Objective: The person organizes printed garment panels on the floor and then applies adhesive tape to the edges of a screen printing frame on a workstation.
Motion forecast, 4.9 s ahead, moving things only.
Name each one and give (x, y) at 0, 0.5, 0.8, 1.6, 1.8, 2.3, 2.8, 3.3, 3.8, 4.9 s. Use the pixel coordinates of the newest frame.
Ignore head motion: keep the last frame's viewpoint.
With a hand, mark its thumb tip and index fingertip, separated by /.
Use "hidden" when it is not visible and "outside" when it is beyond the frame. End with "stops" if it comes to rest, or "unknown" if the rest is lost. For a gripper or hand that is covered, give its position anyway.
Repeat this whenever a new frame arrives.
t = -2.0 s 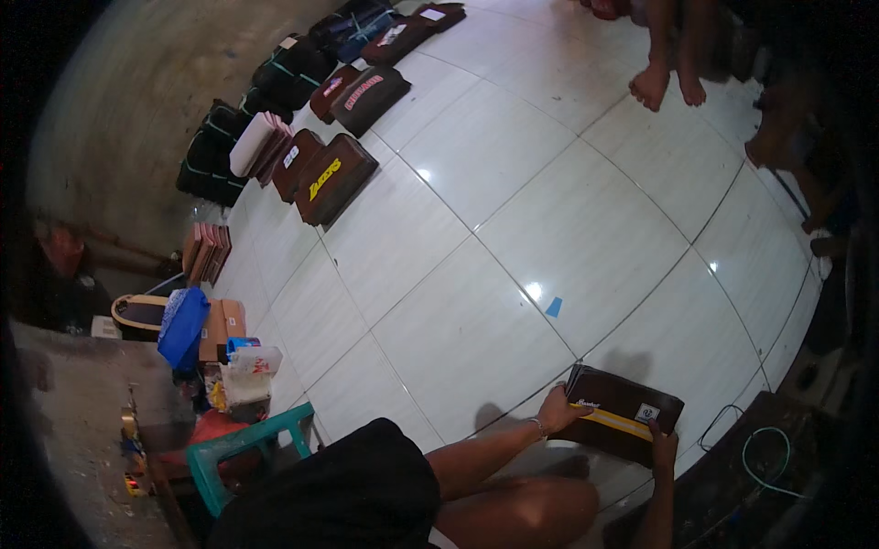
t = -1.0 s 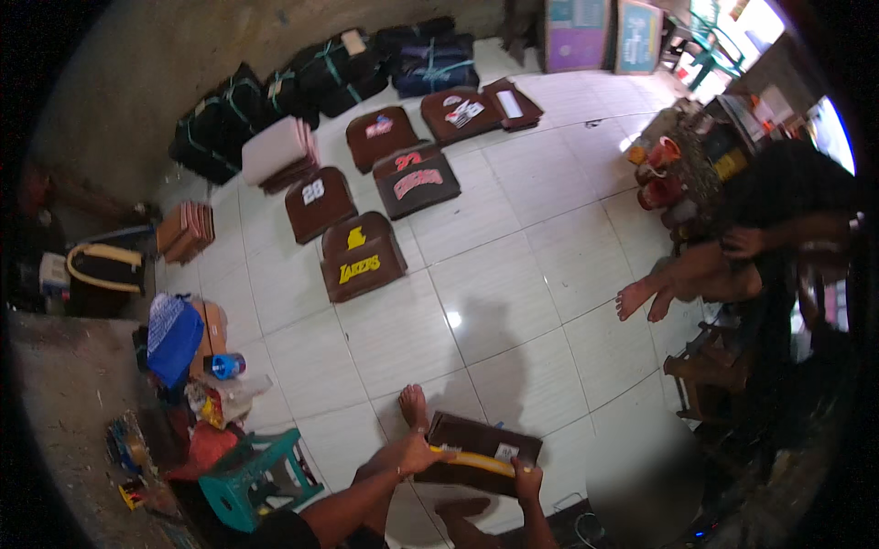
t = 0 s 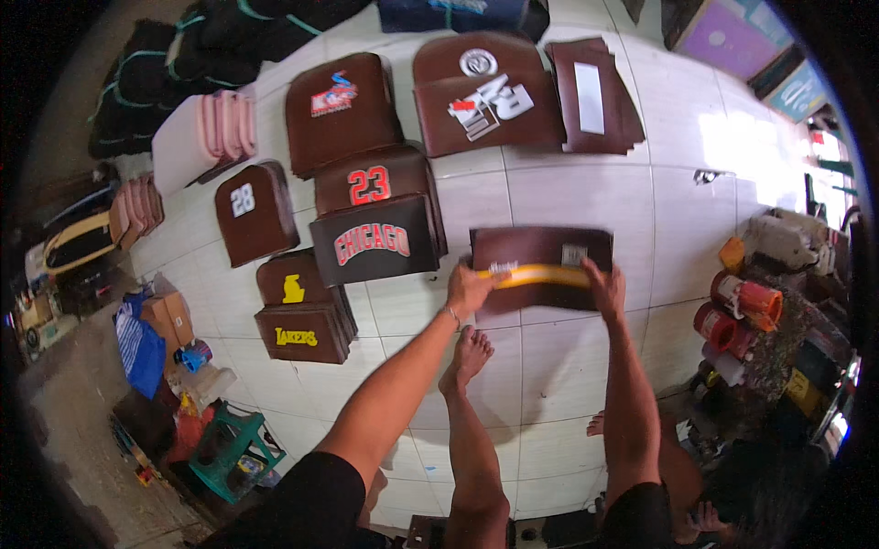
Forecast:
stack of brown panels with yellow stripe: (540, 270) (527, 215) stops
left hand: (511, 278)/(488, 274) (513, 271)/(472, 242) (392, 373)/(384, 365) (264, 242)/(260, 244) (272, 242)/(259, 241) (269, 242)/(252, 241) stops
right hand: (583, 261)/(589, 261) (611, 226)/(610, 233) (505, 336)/(506, 337) (291, 212)/(308, 206) (280, 206)/(298, 205) (290, 214)/(299, 208) (284, 215)/(294, 209) (295, 211)/(303, 209) (294, 212)/(306, 207) (289, 214)/(296, 209)

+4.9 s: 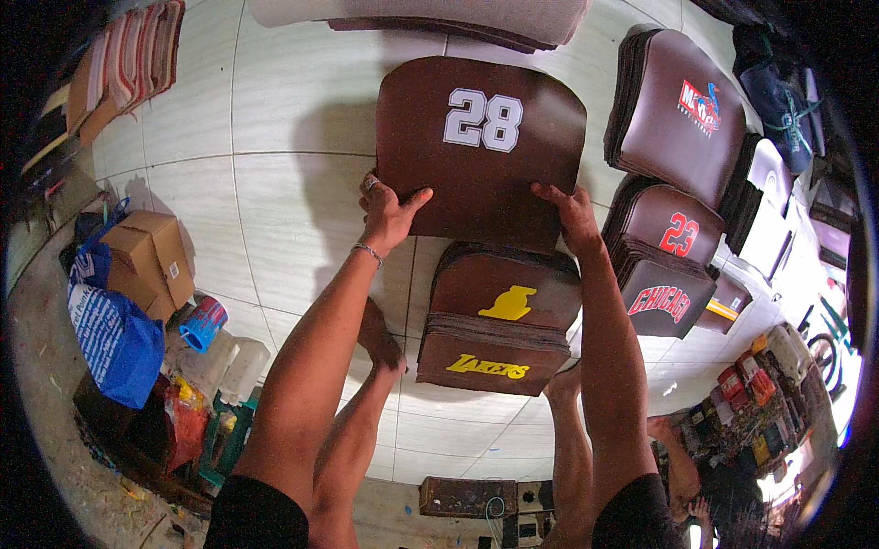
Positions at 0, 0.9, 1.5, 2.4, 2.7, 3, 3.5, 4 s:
stack of brown number 28 panels with grey backs: (478, 151) (481, 157) (394, 395) (407, 521) (390, 531) (372, 526) (374, 527) (389, 493)
left hand: (433, 195)/(383, 176) (425, 187)/(417, 196) (337, 488)/(345, 468) outside outside outside outside (359, 532)/(363, 518)
right hand: (542, 187)/(537, 177) (549, 191)/(544, 182) (448, 410)/(455, 391) (413, 546)/(411, 532) outside/(380, 541) outside/(359, 543) outside/(364, 547) (400, 519)/(406, 509)

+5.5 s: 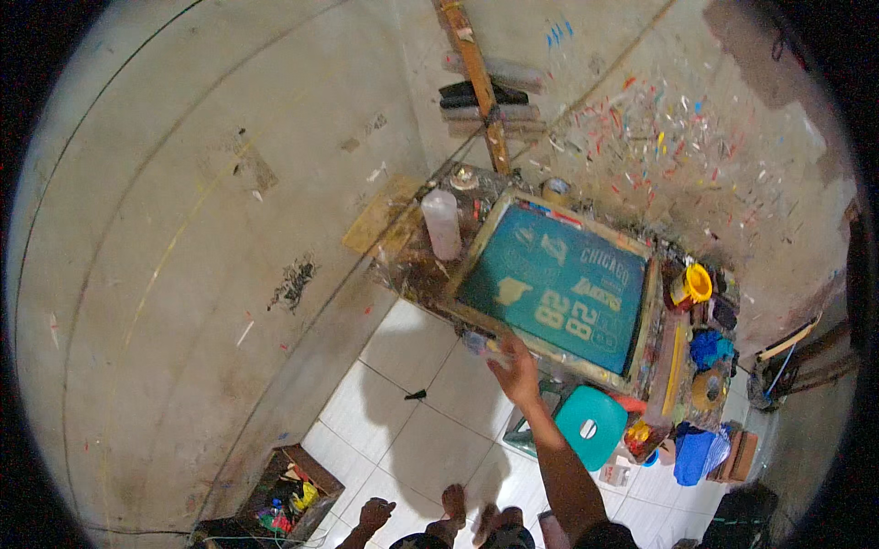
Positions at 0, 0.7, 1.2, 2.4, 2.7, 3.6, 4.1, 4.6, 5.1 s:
translucent plastic bottle: (441, 224) (462, 200) (497, 157) (492, 153) (492, 153) (492, 153) (492, 153) hidden hidden
metal hinge clamp: hidden hidden (488, 224) (546, 238) (618, 294) (647, 332) (645, 335) hidden hidden
left hand: (394, 505)/(387, 508) (427, 303)/(423, 304) (495, 228)/(475, 225) (551, 233)/(551, 227) (624, 306)/(624, 283) (498, 339)/(493, 339) (503, 426)/(493, 431) (544, 512)/(536, 508) (559, 514)/(561, 488)
right hand: (487, 361)/(504, 340) (455, 208)/(480, 186) (490, 163)/(511, 147) (573, 339)/(579, 341) (624, 284)/(626, 290) (644, 332)/(647, 336) (505, 508)/(505, 516) outside (575, 535)/(570, 539)

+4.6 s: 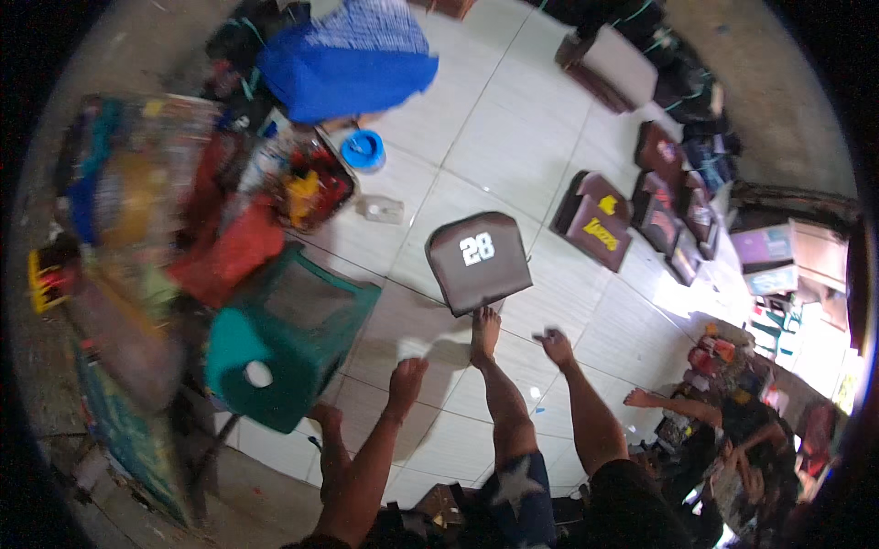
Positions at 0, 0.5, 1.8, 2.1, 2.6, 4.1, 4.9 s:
stack of brown number 28 panels with grey backs: (478, 261) (480, 258) (488, 236) (482, 261) (476, 266) (479, 280) (478, 280)
left hand: (427, 362)/(422, 364) (461, 270)/(421, 263) (441, 232)/(459, 240) (451, 282)/(447, 281) (457, 279)/(450, 276) (457, 293)/(436, 294) (451, 294)/(439, 293)
right hand: (532, 336)/(544, 329) (501, 247)/(509, 245) (503, 290)/(498, 274) (485, 320)/(483, 301) (460, 247)/(465, 223) (505, 275)/(518, 273) (506, 277)/(510, 283)

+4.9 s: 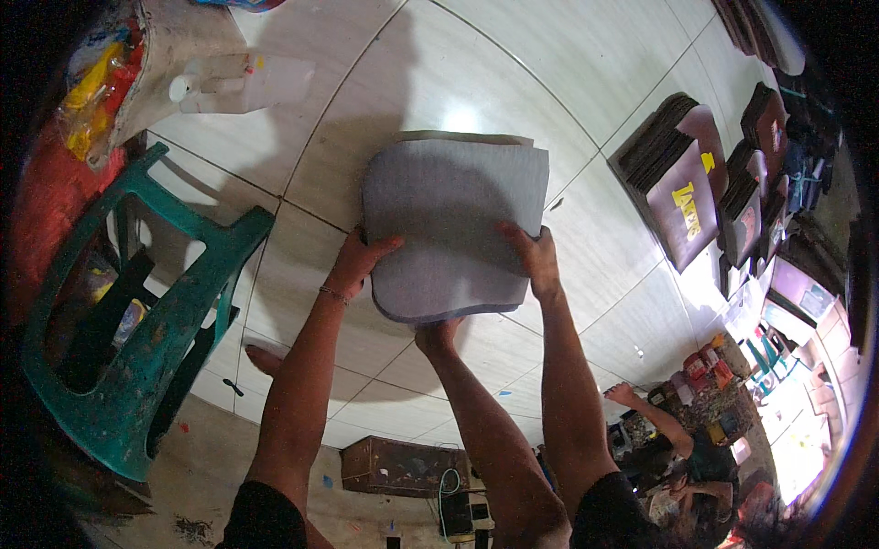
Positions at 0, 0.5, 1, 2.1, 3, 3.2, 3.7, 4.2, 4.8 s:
stack of brown number 28 panels with grey backs: (453, 226) (451, 234) outside (121, 507) (125, 496) (124, 488) (121, 491) (117, 498) (117, 498)
green plastic stool: (140, 309) (140, 309) (140, 309) (140, 309) (140, 309) (140, 309) (140, 309) (140, 309) (177, 349)
left hand: (401, 239)/(388, 222) (412, 240)/(396, 223) outside (129, 493)/(137, 488) (170, 500)/(172, 486) (159, 500)/(164, 482) (159, 504)/(164, 485) (207, 494)/(214, 489) (258, 528)/(247, 523)
right hand: (508, 225)/(512, 229) (492, 250)/(511, 225) outside (113, 511)/(102, 487) (88, 476)/(77, 457) (97, 468)/(86, 444) (100, 472)/(86, 453) (170, 546)/(162, 535) (132, 266)/(117, 211)

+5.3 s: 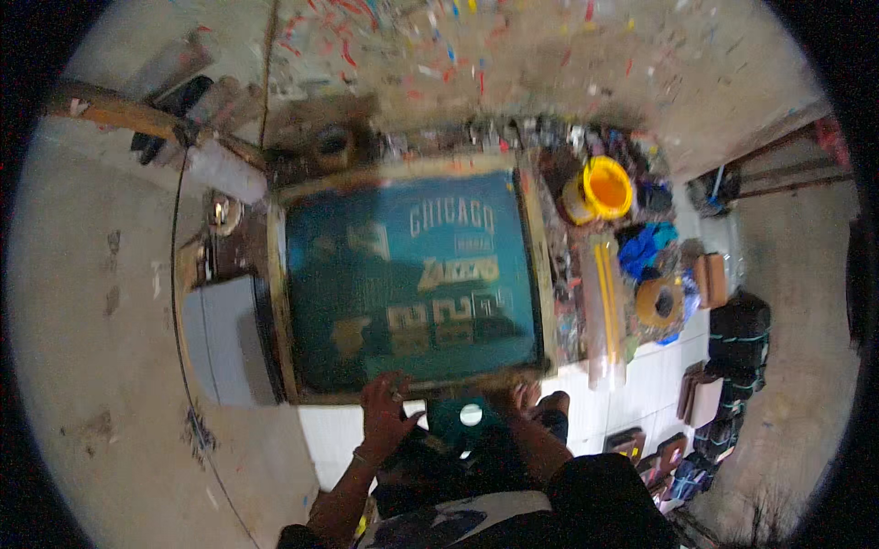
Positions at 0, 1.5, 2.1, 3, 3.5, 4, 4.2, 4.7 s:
metal hinge clamp: (563, 264) (563, 264) (568, 268) (639, 334) (603, 311) (592, 298) (585, 295) (455, 186)
left hand: (419, 411)/(405, 383) (416, 403)/(419, 382) (438, 381)/(427, 358) (399, 389)/(385, 358) (384, 391)/(373, 373) (391, 396)/(379, 373) (392, 397)/(381, 374) (462, 214)/(446, 180)
right hand: (472, 396)/(483, 384) (573, 295)/(575, 279) (575, 261)/(577, 256) (644, 324)/(639, 310) (596, 306)/(595, 294) (585, 283)/(586, 290) (581, 281)/(584, 291) (456, 157)/(457, 169)

